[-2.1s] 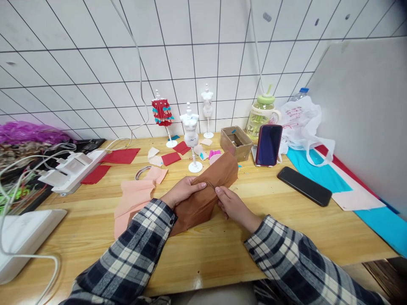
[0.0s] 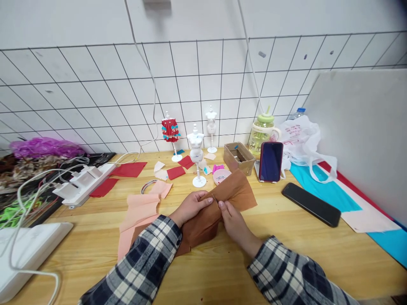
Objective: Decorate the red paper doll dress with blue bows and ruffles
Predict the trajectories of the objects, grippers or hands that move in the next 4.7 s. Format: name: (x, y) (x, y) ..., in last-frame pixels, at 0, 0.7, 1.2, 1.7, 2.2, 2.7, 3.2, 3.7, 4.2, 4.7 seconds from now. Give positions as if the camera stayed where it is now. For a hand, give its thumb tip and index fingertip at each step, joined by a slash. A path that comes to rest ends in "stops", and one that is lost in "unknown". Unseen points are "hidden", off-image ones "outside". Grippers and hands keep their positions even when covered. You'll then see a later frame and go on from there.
large brown paper sheet: (203, 220) (201, 225) (203, 223) (203, 223) (202, 227) (200, 230) (199, 229) (206, 215) (243, 199) (241, 210)
small brown paper rectangle: hidden hidden hidden hidden hidden hidden (236, 199) (236, 199) (236, 199) (251, 252)
small thread snips: (218, 202) (217, 204) (217, 202) (218, 202) (217, 203) (217, 205) (218, 207) (250, 209) (281, 215) (276, 216)
left hand: (215, 201)/(217, 201) (213, 202)/(214, 204) (212, 199)/(212, 200) (214, 201)/(213, 204) (215, 204)/(214, 209) (216, 206)/(214, 212) (214, 203)/(214, 208) (176, 186)/(177, 174) (235, 243)/(237, 233) (244, 259)/(256, 245)
right hand: (220, 202)/(216, 209) (218, 203)/(215, 212) (218, 203)/(217, 213) (219, 202)/(220, 215) (218, 203)/(213, 208) (217, 203)/(214, 211) (218, 204)/(212, 214) (236, 208)/(232, 199) (267, 208)/(265, 214) (260, 214)/(249, 206)

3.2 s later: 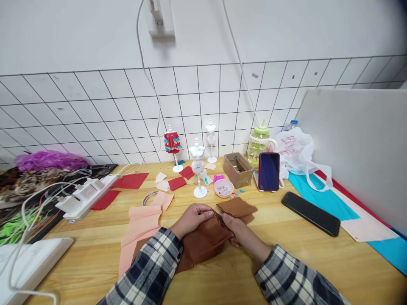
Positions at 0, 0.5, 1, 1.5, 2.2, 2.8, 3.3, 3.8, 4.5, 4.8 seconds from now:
large brown paper sheet: (202, 241) (209, 225) (244, 209) (242, 218) (248, 208) (292, 211) (334, 214) stops
small brown paper rectangle: (237, 209) (237, 209) (237, 209) (255, 264) (240, 273) (216, 234) (217, 236) (206, 229) (205, 258) (207, 248)
small thread snips: (220, 218) (251, 220) (282, 226) (277, 226) (280, 228) (289, 220) (295, 213) (229, 202) (215, 244) (207, 266)
left hand: (216, 214)/(217, 219) (181, 198)/(181, 187) (238, 256)/(240, 245) (248, 272)/(259, 257) (243, 263)/(240, 263) (212, 246)/(214, 231) (206, 223)/(201, 220) (201, 223)/(208, 214) (196, 217)/(198, 213) (196, 221)/(204, 214)
right hand: (221, 215)/(215, 225) (238, 218)/(234, 209) (268, 219)/(267, 225) (261, 225)/(250, 217) (269, 218)/(263, 220) unknown

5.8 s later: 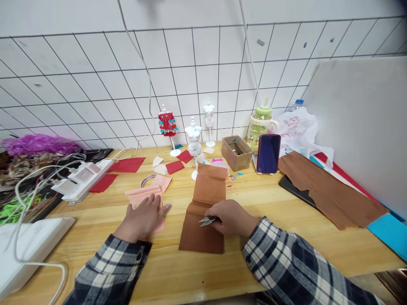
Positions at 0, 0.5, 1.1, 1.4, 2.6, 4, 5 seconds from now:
small brown paper rectangle: (205, 208) (201, 207) (207, 217) (208, 215) (200, 215) stops
small thread snips: (209, 220) (227, 185) (232, 182) (234, 175) (226, 201) (226, 202) (223, 204)
peach pink paper sheet: (145, 206) (140, 189) stops
left hand: (167, 201)/(161, 198) (200, 194)/(192, 186) (204, 217)/(207, 207) (211, 219)/(215, 206) (201, 203)/(203, 192) stops
right hand: (213, 221)/(208, 220) (223, 187)/(222, 183) (232, 185)/(232, 184) (233, 177)/(231, 174) (224, 192)/(228, 210) (225, 193)/(231, 210) (221, 196)/(231, 212)

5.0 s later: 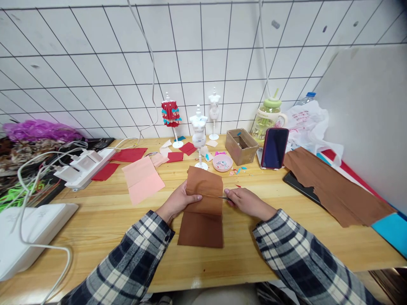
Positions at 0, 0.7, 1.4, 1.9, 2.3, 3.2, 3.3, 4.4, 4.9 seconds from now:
right hand: (224, 190)/(233, 206) (224, 189)/(231, 207) (221, 192)/(229, 206) (219, 191)/(226, 206) (219, 191)/(227, 206) (222, 191)/(225, 205) (222, 190)/(226, 205) (221, 192)/(225, 200) (222, 191)/(226, 201)

